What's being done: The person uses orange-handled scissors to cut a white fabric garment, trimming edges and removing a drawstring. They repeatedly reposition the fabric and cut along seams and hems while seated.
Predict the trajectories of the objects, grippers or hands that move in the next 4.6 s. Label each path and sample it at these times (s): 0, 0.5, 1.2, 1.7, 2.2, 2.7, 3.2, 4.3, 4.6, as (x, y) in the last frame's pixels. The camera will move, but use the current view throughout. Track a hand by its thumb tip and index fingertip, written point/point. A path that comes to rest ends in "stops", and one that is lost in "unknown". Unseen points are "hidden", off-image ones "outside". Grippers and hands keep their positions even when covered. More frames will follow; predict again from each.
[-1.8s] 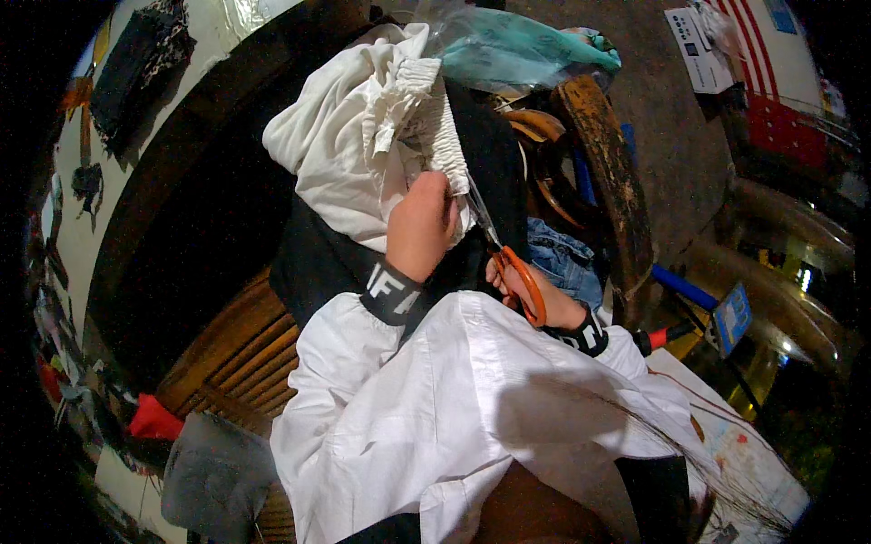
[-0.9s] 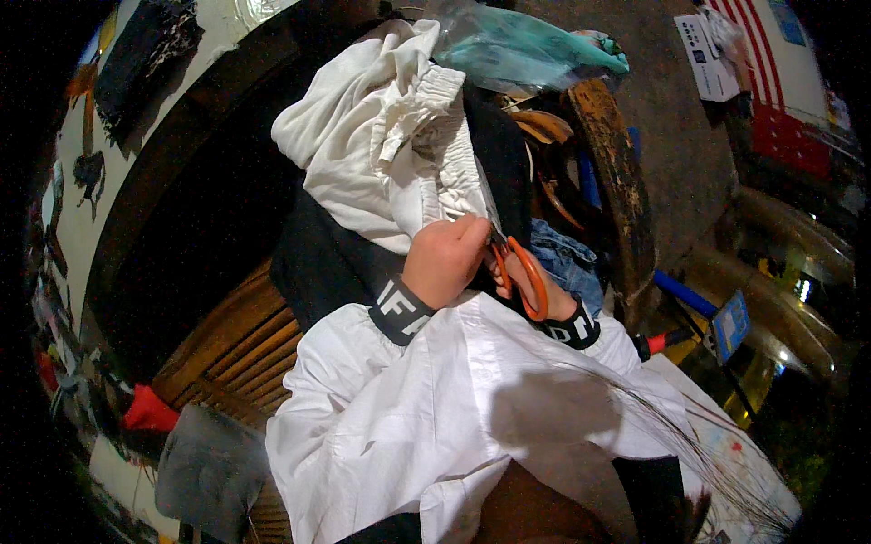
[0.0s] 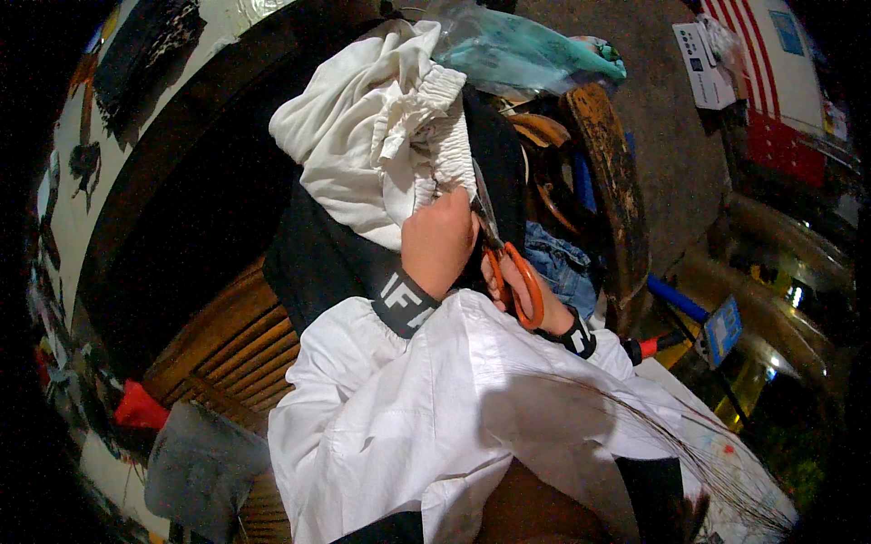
orange-handled scissors: (497, 246) (495, 224) (497, 249) (490, 229) (488, 222) (492, 233) (509, 221) (496, 242) (498, 250)
left hand: (469, 217)/(456, 209) (473, 247)/(467, 240) (466, 219)/(455, 212) (464, 250)/(462, 238) (449, 265)/(447, 255) (461, 222)/(446, 206) (466, 215)/(444, 199) (455, 198)/(453, 188) (459, 204)/(457, 195)
right hand: (501, 254)/(483, 276) (496, 229)/(488, 252) (502, 249)/(493, 289) (496, 228)/(474, 256) (495, 220)/(481, 261) (506, 228)/(477, 266) (531, 215)/(494, 261) (517, 236)/(477, 280) (522, 246)/(477, 286)

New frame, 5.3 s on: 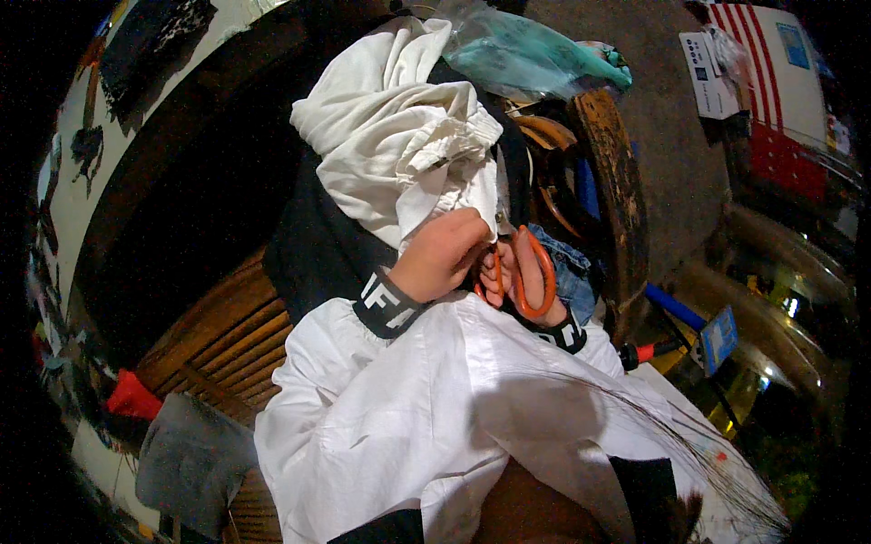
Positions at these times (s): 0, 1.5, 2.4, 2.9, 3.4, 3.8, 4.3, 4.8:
orange-handled scissors: (506, 228) (493, 252) (496, 240) (494, 219) (482, 231) (483, 238) stops
white garment with elastic waistband: (396, 133) (409, 140) (396, 118) (396, 118) (391, 114) stops
left hand: (478, 250)/(479, 241) (464, 78)/(442, 61) (468, 216)/(462, 182) (470, 229)/(471, 218) (442, 216)/(438, 208) (453, 209)/(456, 201) (465, 202)/(456, 184) (465, 205)/(457, 194)
right hand: (519, 228)/(486, 262) (485, 263)/(484, 283) (508, 245)/(470, 265) (518, 210)/(460, 237) (490, 230)/(470, 268) (507, 236)/(455, 265) (518, 226)/(465, 258) (510, 240)/(460, 271)

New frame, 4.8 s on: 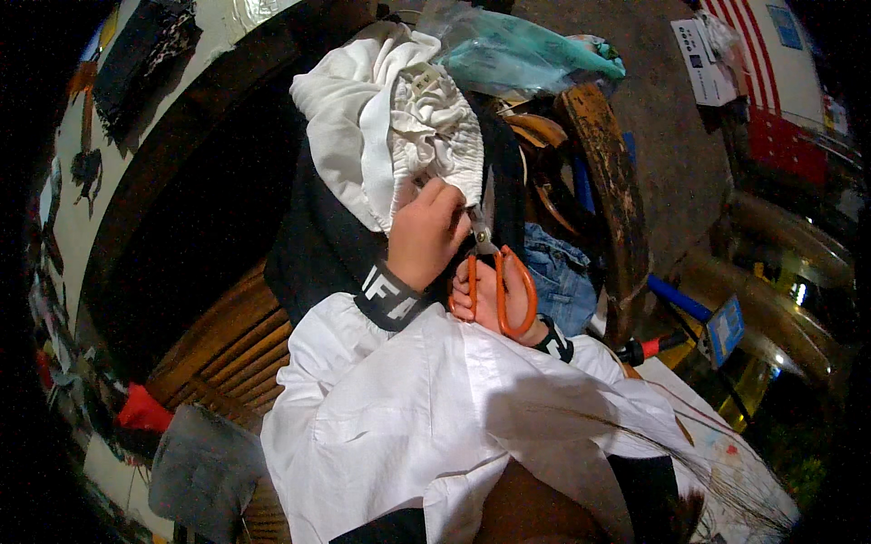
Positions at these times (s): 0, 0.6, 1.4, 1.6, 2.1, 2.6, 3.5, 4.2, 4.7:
orange-handled scissors: (486, 248) (486, 234) (487, 239) (487, 239) (492, 230) (493, 228) (496, 242) (506, 229) (508, 210)
white garment with elastic waistband: (389, 126) (392, 122) (394, 120) (393, 121) (397, 123) (400, 125) (401, 121) (400, 124) (407, 120)
left hand: (465, 215)/(457, 206) (460, 212)/(462, 201) (466, 201)/(465, 183) (461, 198)/(460, 184) (475, 223)/(468, 213) (459, 234)/(450, 227) (473, 198)/(475, 185) (482, 222)/(481, 213) (473, 232)/(465, 225)
right hand: (509, 247)/(462, 278) (500, 235)/(457, 247) (492, 240)/(472, 271) (491, 241)/(473, 273) (511, 226)/(465, 246) (507, 226)/(479, 261) (499, 243)/(480, 271) (504, 222)/(462, 242) (515, 206)/(489, 237)

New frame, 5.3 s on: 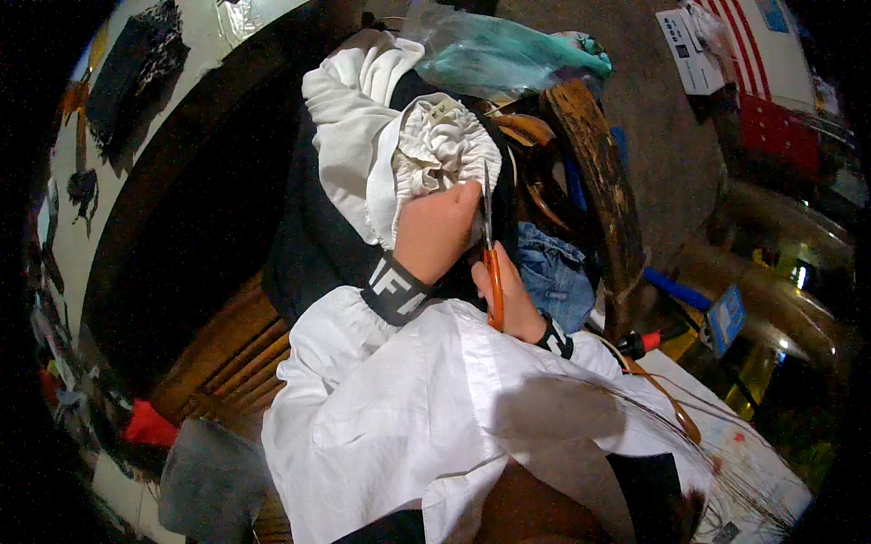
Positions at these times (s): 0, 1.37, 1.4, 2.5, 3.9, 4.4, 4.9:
orange-handled scissors: (490, 249) (505, 241) (509, 237) (503, 236) (511, 233) (516, 228) (516, 227)
white garment with elastic waistband: (396, 140) (408, 134) (408, 133) (411, 129) stops
left hand: (466, 214)/(467, 204) (485, 217)/(485, 208) (488, 221)/(488, 213) (480, 204)/(478, 191) (487, 209)/(486, 199) (490, 227)/(489, 218) (481, 220)/(478, 211)
right hand: (474, 265)/(477, 266) (512, 235)/(477, 254) (513, 233)/(477, 249) (505, 239)/(487, 264) (521, 231)/(488, 247) (523, 226)/(485, 244) (519, 226)/(505, 261)

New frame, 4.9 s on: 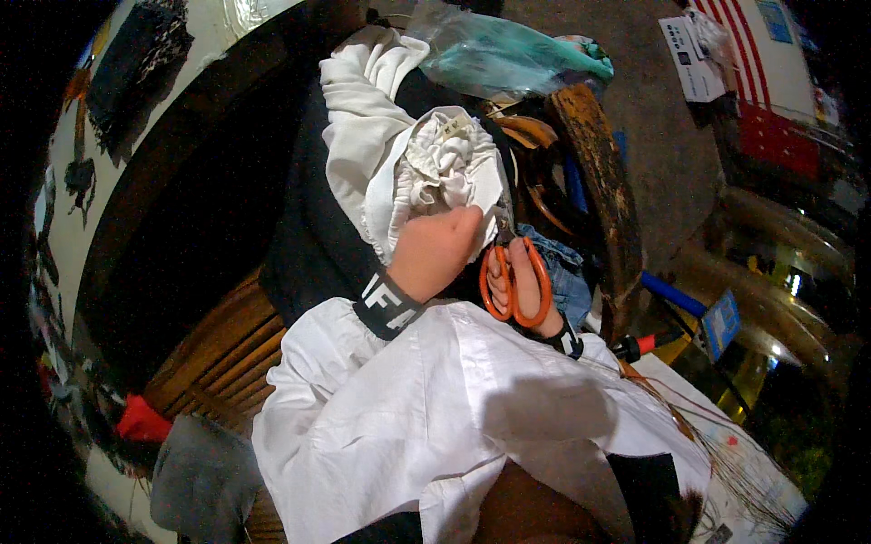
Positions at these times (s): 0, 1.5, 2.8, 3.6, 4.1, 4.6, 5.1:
orange-handled scissors: (506, 239) (510, 261) (500, 254) (502, 237) (497, 246) (503, 242) (507, 240)
left hand: (471, 233)/(468, 224) (493, 234)/(487, 227) (473, 215)/(470, 201) (475, 244)/(468, 229) (467, 216)/(465, 206) (485, 239)/(473, 230) (480, 254)/(468, 242)
right hand: (509, 238)/(496, 273) (517, 261)/(487, 284) (485, 262)/(486, 283) (506, 238)/(498, 273) (490, 258)/(477, 265) (511, 253)/(480, 257) (505, 249)/(498, 275)

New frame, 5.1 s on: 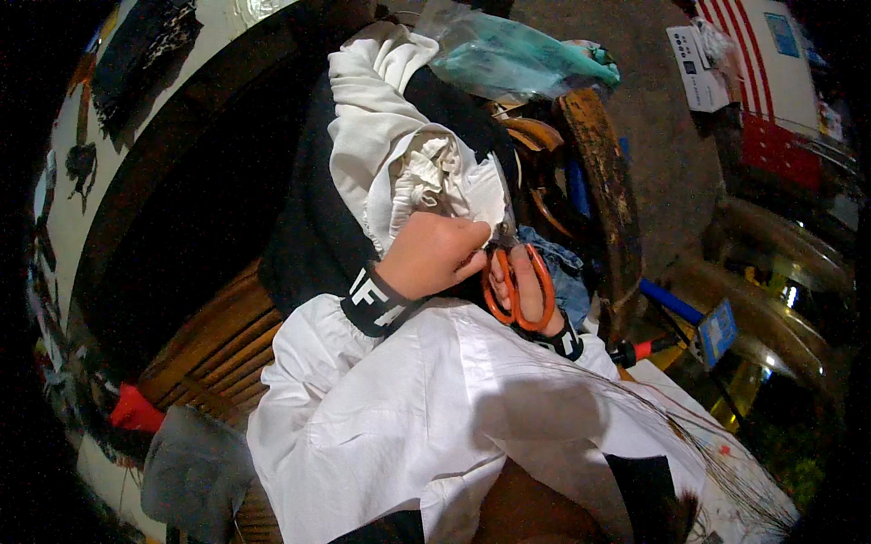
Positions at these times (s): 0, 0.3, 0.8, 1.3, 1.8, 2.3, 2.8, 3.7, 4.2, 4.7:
orange-handled scissors: (508, 242) (504, 243) (501, 246) (543, 203) (514, 194) (605, 169) (633, 147) (617, 173) (758, 197) (523, 195)
white garment with elastic waistband: (406, 148) (404, 146) (398, 144) (405, 155) (397, 156) (399, 154) (401, 160) (404, 167) (418, 135) (402, 150)
left hand: (481, 254)/(469, 243) (474, 232)/(462, 222) (476, 242)/(473, 228) (482, 281)/(478, 270) (434, 263)/(433, 260) (479, 222)/(464, 200) (379, 200)/(392, 193) (376, 374)/(351, 279) (482, 175)/(503, 162) (430, 195)/(436, 182)
right hand: (505, 250)/(498, 276) (497, 251)/(495, 275) (514, 267)/(478, 271) (563, 198)/(517, 229) (471, 225)/(488, 221) (535, 192)/(552, 179) (624, 134)/(614, 129) (565, 201)/(598, 147) (762, 201)/(746, 194) (490, 209)/(516, 195)

